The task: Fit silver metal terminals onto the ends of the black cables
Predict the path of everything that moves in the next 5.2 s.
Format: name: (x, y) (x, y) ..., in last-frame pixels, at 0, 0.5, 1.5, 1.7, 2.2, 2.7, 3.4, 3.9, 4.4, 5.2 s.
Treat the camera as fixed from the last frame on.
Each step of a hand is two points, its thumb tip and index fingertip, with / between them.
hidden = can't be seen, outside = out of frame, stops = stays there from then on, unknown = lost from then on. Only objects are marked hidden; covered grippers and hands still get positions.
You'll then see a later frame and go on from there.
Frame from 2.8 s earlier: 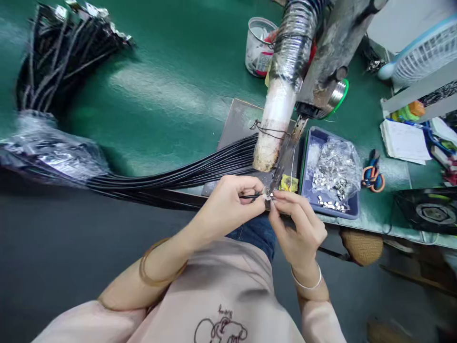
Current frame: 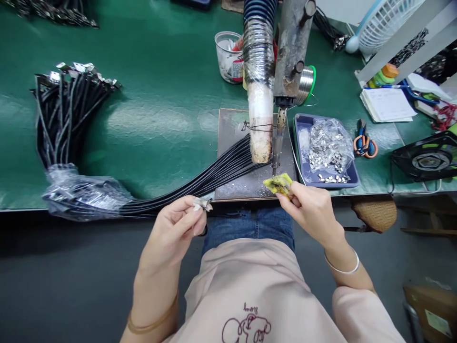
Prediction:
yellow cleaning sponge: (278, 184) (281, 174) stops
black cable: (199, 204) (243, 208) (252, 192) (252, 191) (252, 191) (252, 191) (253, 191) (253, 190) (254, 191) (259, 196)
silver metal terminal: (208, 205) (254, 207) (274, 183) (273, 183) (273, 185) (274, 184) (275, 184) (274, 184) (273, 184) (276, 191)
left hand: (203, 206)/(205, 210) (245, 209)/(246, 212) (266, 189)/(275, 191) (266, 189)/(275, 189) (264, 192)/(272, 193) (266, 190)/(274, 193) (267, 190)/(273, 193) (267, 190)/(270, 194) (266, 190)/(269, 196) (267, 195)/(268, 204)
right hand: (282, 196)/(292, 205) (282, 182)/(292, 194) (280, 191)/(279, 193) (281, 192)/(279, 194) (281, 192)/(279, 197) (282, 192)/(280, 194) (282, 192)/(278, 193) (283, 192)/(281, 197) (281, 192)/(277, 192) (284, 191)/(284, 194)

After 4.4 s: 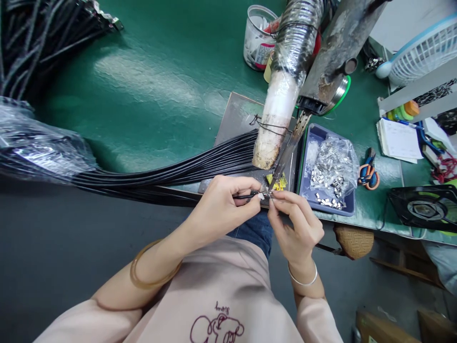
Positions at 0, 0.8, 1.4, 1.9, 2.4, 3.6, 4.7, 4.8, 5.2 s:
black cable: (244, 196) (248, 204) (245, 200) (245, 196) hidden (249, 212) (244, 211) (246, 211) (250, 215)
silver metal terminal: (268, 193) (268, 203) (267, 196) (268, 194) (267, 197) (263, 203) (265, 201) (267, 200) (269, 205)
silver metal terminal: hidden hidden hidden hidden hidden hidden (305, 209) (295, 212) (275, 202)
left hand: (258, 199)/(259, 206) (258, 205)/(255, 215) (260, 199)/(261, 210) (263, 192)/(262, 206) unknown
right hand: (274, 204)/(270, 205) (277, 205)/(277, 209) (273, 205)/(271, 209) (273, 202)/(272, 204) (272, 208)/(271, 214) (321, 224)/(322, 223) (312, 211)/(314, 217) (298, 211)/(299, 213) (279, 206)/(273, 213)

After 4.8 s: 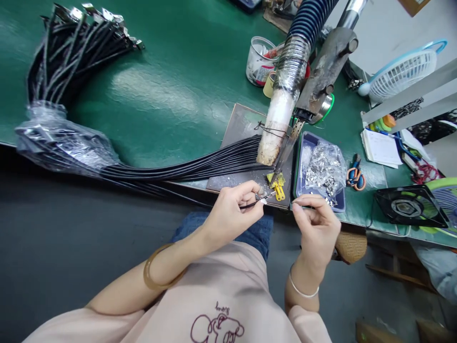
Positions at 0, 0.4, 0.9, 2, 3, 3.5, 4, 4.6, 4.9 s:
black cable: (249, 205) (253, 207) (255, 208) (251, 193) (244, 238) hidden hidden hidden hidden
black cable: hidden hidden hidden hidden hidden hidden (221, 188) (229, 191) (228, 258)
silver metal terminal: (292, 205) (275, 197) (270, 201) (270, 188) (262, 232) hidden hidden hidden hidden
left hand: (259, 203)/(257, 206) (260, 204)/(263, 207) (262, 206)/(266, 208) (262, 191)/(267, 191) (258, 239)/(264, 238) unknown
right hand: (295, 204)/(296, 206) (278, 200)/(273, 207) (272, 203)/(273, 213) (273, 198)/(274, 200) unknown

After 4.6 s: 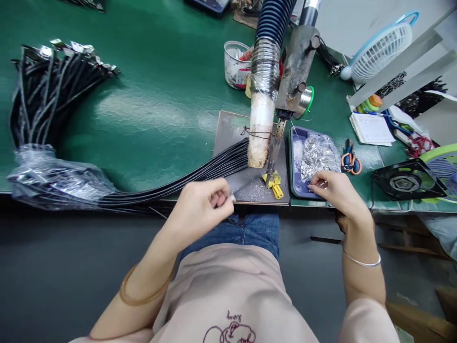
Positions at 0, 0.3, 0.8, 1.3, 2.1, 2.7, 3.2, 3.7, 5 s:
black cable: (227, 198) (237, 262) (219, 254) (196, 244) (256, 206) (252, 206) (252, 210) (250, 206) (247, 205)
silver metal terminal: hidden (311, 181) (323, 182) (326, 181) (269, 199) (266, 203) (265, 206) (263, 203) (266, 200)
left hand: (228, 200)/(224, 205) (232, 269)/(242, 271) unknown
right hand: (311, 187)/(314, 189) (313, 186)/(316, 188) (324, 186)/(328, 188) (328, 186)/(334, 186) (274, 203)/(271, 203) (272, 208)/(269, 207) (269, 210)/(267, 211) (267, 210)/(264, 206) (272, 207)/(271, 205)

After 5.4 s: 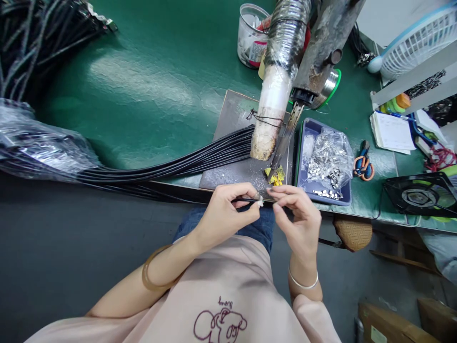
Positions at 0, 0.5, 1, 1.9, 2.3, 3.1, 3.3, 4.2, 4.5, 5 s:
black cable: (244, 199) (243, 195) (247, 193) (247, 185) (247, 183) (246, 186) (246, 185) (249, 192) (247, 193) (248, 189)
silver metal terminal: (266, 200) (266, 195) (267, 193) (267, 185) (268, 185) (268, 185) (268, 186) (270, 189) (269, 190) (268, 186)
left hand: (258, 206)/(258, 210) (261, 200)/(254, 202) (265, 195)/(261, 201) (264, 190)/(261, 195) (264, 188)/(263, 193) (259, 190)/(264, 194) (259, 191)/(263, 195) (261, 194)/(260, 200) (264, 195)/(260, 208) (261, 190)/(259, 196)
right hand: (276, 204)/(276, 208) (280, 205)/(279, 205) (271, 203)/(270, 204) (273, 197)/(271, 199) (273, 195)/(271, 197) (272, 195)/(270, 196) (272, 197)/(271, 200) (275, 194)/(276, 195) (273, 199)/(272, 198) (270, 195)/(268, 194)

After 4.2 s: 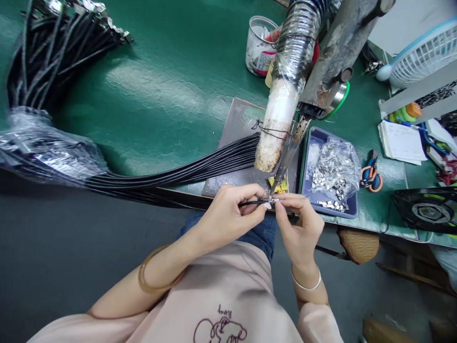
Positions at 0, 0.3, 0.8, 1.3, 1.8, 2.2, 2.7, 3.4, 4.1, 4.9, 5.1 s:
black cable: (251, 202) (250, 203) (251, 199) (249, 199) (249, 230) (255, 231) (247, 211) (252, 214) (253, 219) (249, 201) (247, 200)
silver metal terminal: (273, 200) (272, 201) (271, 196) (269, 199) (279, 232) (283, 239) (269, 204) hidden hidden hidden hidden
silver metal terminal: hidden hidden hidden hidden hidden hidden (297, 212) (277, 206) (272, 210) (271, 198) (271, 196)
left hand: (264, 205)/(262, 211) (266, 206)/(263, 219) (264, 201)/(262, 207) (264, 200)/(263, 207) (261, 239)/(277, 239) (277, 237)/(274, 248) (264, 208)/(256, 215) (261, 212)/(259, 225) (263, 217)/(259, 230) (262, 201)/(262, 212) (264, 197)/(266, 206)
right hand: (278, 205)/(279, 207) (276, 210)/(275, 210) (273, 206)/(271, 205) (269, 210)/(268, 214) (339, 233)/(334, 230) (311, 192)/(311, 193) (301, 213)/(300, 212) (282, 206)/(277, 217) (272, 212)/(277, 227) (275, 210)/(272, 213) (275, 207)/(273, 207)

